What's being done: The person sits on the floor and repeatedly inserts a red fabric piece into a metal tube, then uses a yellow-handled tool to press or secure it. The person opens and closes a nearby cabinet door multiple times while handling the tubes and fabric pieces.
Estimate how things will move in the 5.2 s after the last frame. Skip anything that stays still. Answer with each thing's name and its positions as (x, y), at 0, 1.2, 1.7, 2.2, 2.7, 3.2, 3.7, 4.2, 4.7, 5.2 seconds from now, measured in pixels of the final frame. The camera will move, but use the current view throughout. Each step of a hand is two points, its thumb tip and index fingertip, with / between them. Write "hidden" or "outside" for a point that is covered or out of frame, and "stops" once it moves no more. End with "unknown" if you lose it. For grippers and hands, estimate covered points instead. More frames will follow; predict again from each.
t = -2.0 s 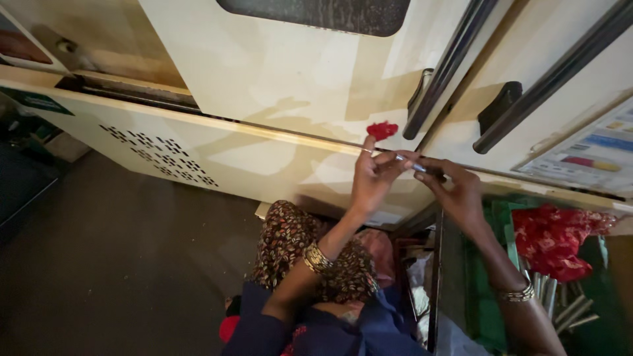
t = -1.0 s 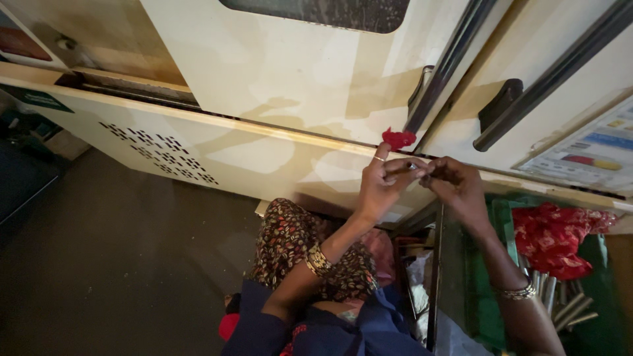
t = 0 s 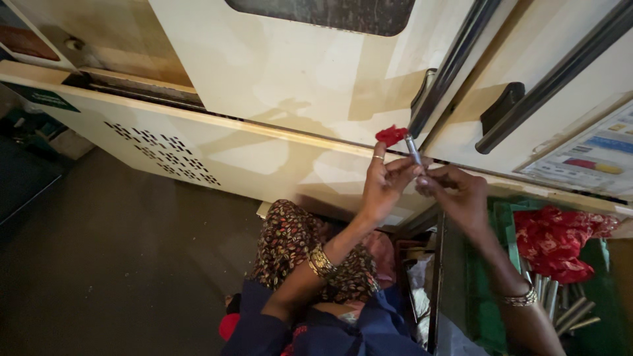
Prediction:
metal tube: (415, 155) (395, 142) (361, 179) (378, 179) (385, 174) (370, 184) (352, 197) (336, 186) (321, 189) (310, 189)
small red fabric piece: (392, 135) (365, 121) (349, 169) (368, 175) (380, 180) (341, 164) (331, 179) (308, 165) (299, 172) (291, 172)
left hand: (416, 167)/(400, 138) (386, 145)/(374, 127) (360, 194)/(349, 164) (375, 195)/(370, 176) (379, 195)/(379, 180) (365, 194)/(349, 170) (347, 209)/(337, 184) (331, 198)/(316, 175) (319, 194)/(306, 175) (312, 197)/(298, 180)
right hand: (425, 180)/(426, 176) (408, 132)/(407, 127) (376, 169)/(373, 164) (390, 170)/(387, 166) (390, 173)/(388, 169) (381, 179)/(380, 174) (362, 191)/(361, 186) (350, 179)/(352, 173) (324, 188)/(327, 186) (312, 185)/(318, 186)

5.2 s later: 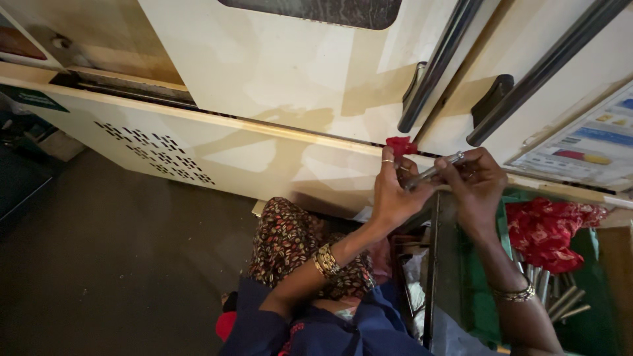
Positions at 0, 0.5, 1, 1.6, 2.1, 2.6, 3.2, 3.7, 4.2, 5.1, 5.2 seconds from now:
metal tube: (435, 169) (449, 173) (445, 180) (423, 189) (417, 191) (412, 187) (455, 206) (460, 203) (463, 203) (443, 237) (450, 244)
small red fabric piece: (401, 145) (412, 152) (401, 159) (402, 159) (399, 152) (401, 156) (400, 170) (395, 169) (397, 181) (463, 231) (471, 236)
left hand: (434, 181)/(410, 158) (436, 185)/(411, 149) (409, 186)/(398, 157) (416, 185)/(409, 161) (409, 179)/(405, 155) (411, 198)/(403, 158) (409, 201)/(404, 173) (401, 194)/(398, 173) (415, 210)/(410, 198) (452, 243)/(456, 237) (457, 248)/(463, 243)
right hand: (444, 162)/(454, 163) (467, 162)/(475, 160) (437, 179)/(438, 171) (417, 185)/(416, 174) (413, 191)/(410, 176) (404, 191)/(405, 177) (456, 197)/(454, 198) (453, 192)/(456, 186) (468, 196)/(476, 190) outside outside

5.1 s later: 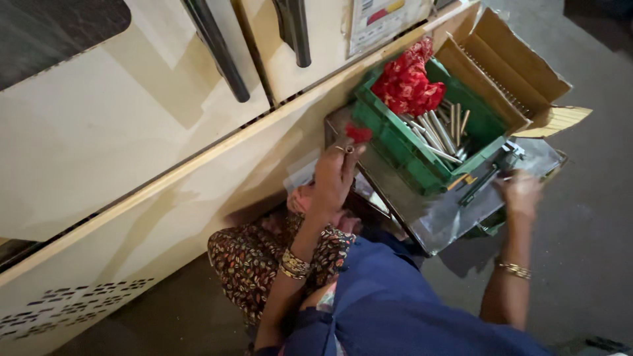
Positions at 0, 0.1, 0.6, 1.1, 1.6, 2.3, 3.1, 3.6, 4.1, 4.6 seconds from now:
metal tube: (349, 151) (357, 152) (358, 151) (351, 149) (350, 152) (340, 149) (327, 145) (323, 142) (302, 140) (302, 140)
yellow-handled tool: (458, 182) (458, 182) hidden hidden hidden (400, 151) (335, 152) (331, 144) (330, 141) (306, 144)
small red fabric piece: (358, 133) (366, 132) (367, 128) (358, 126) (358, 129) (346, 125) (327, 123) (322, 121) (305, 119) (306, 118)
left hand: (359, 150)/(358, 142) (364, 150)/(365, 142) (365, 147)/(360, 136) (357, 146)/(351, 134) (355, 149)/(350, 138) (345, 151)/(342, 134) (328, 148)/(326, 131) (320, 144)/(319, 127) (311, 137)/(301, 122) (309, 140)/(300, 125)
right hand: (491, 176)/(505, 169) (471, 180)/(484, 173) (469, 175)/(473, 173) (464, 179)/(467, 176) (448, 191)/(458, 181) (415, 156)/(402, 146) (372, 156)/(336, 145) (356, 142)/(325, 134) (355, 139)/(333, 133) (324, 153)/(308, 140)

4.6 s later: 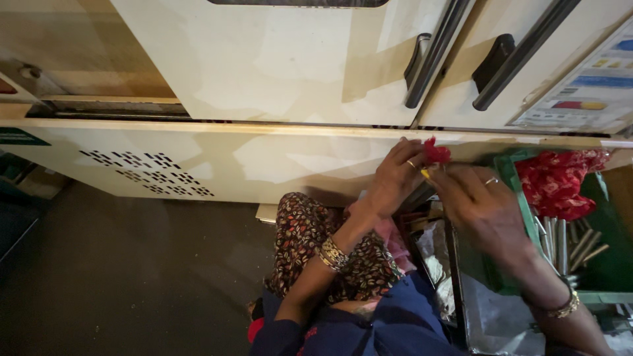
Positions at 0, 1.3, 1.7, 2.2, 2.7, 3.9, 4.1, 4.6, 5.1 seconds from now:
metal tube: (419, 168) (407, 161) (403, 161) (401, 160) (398, 158) (398, 150) (400, 148) (385, 147) (387, 145)
yellow-handled tool: (426, 174) (415, 172) (440, 178) (430, 178) (417, 185) (408, 151) (411, 150) (429, 168) (410, 159)
small red fabric piece: (436, 152) (417, 144) (413, 143) (412, 142) (409, 140) (409, 133) (410, 132) (394, 128) (394, 126)
left hand: (425, 173)/(428, 155) (407, 163)/(413, 146) (407, 160)/(414, 141) (408, 160)/(414, 142) (407, 156)/(413, 140) (403, 147)/(408, 134) (402, 149)/(408, 135) (395, 140)/(397, 125) (394, 141)/(398, 127)
right hand: (440, 192)/(434, 172) (435, 189)/(425, 169) (454, 182)/(452, 168) (444, 188)/(445, 175) (425, 201)/(432, 193) (412, 165)/(425, 165) (416, 162)/(429, 162) (434, 176)/(445, 178) (412, 169)/(425, 166)

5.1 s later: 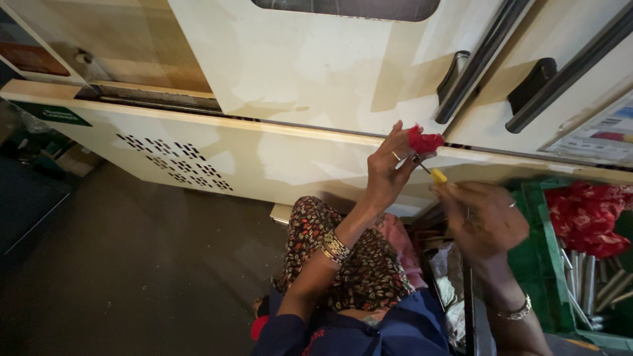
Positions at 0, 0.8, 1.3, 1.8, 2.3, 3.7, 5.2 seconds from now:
metal tube: (414, 159) (407, 156) (410, 157) (402, 155) (404, 156) (398, 148) (457, 213)
yellow-handled tool: (438, 176) (457, 179) (420, 162) (488, 191) (444, 176) (461, 188) (547, 187)
small red fabric piece: (424, 140) (416, 137) (423, 142) (413, 138) (422, 139) (415, 132) (485, 193)
left hand: (422, 156)/(428, 142) (412, 151)/(420, 137) (414, 154)/(420, 142) (407, 152)/(416, 140) (410, 157)/(422, 150) (407, 150)/(417, 138) (460, 220)/(471, 215)
right hand: (440, 187)/(454, 186) (466, 189)/(471, 191) (421, 174)/(431, 174) (501, 187)/(504, 193) (455, 179)/(465, 174) (478, 185)/(484, 183) (562, 213)/(568, 211)

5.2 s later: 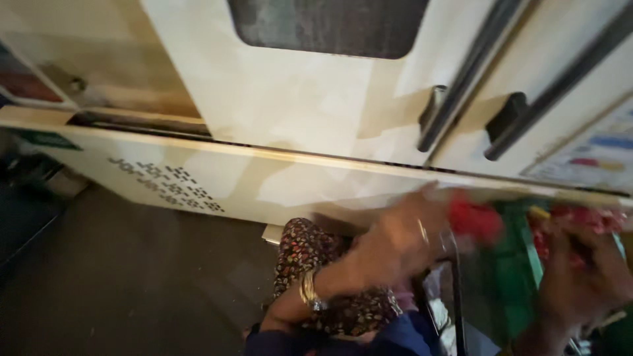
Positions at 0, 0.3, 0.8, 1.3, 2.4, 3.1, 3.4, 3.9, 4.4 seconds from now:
metal tube: (447, 240) (381, 125) (452, 60) (462, 194) (549, 222) outside outside outside outside
yellow-handled tool: (539, 213) (542, 226) (547, 249) (552, 272) stops
small red fabric piece: (475, 220) (394, 97) (487, 24) (472, 142) (482, 25) (464, 31) (456, 31) (435, 33) (433, 31)
left hand: (451, 248)/(462, 243) (400, 114)/(402, 110) (478, 45)/(484, 52) (493, 189)/(472, 140) (490, 47)/(482, 19) (472, 52)/(463, 29) (466, 51)/(453, 26) (446, 48)/(430, 42) (443, 46)/(427, 37)
right hand: (556, 240)/(561, 238) (602, 258)/(608, 271) (533, 255)/(545, 265) (457, 223)/(462, 209) (554, 223)/(561, 211) outside outside outside (627, 237)/outside

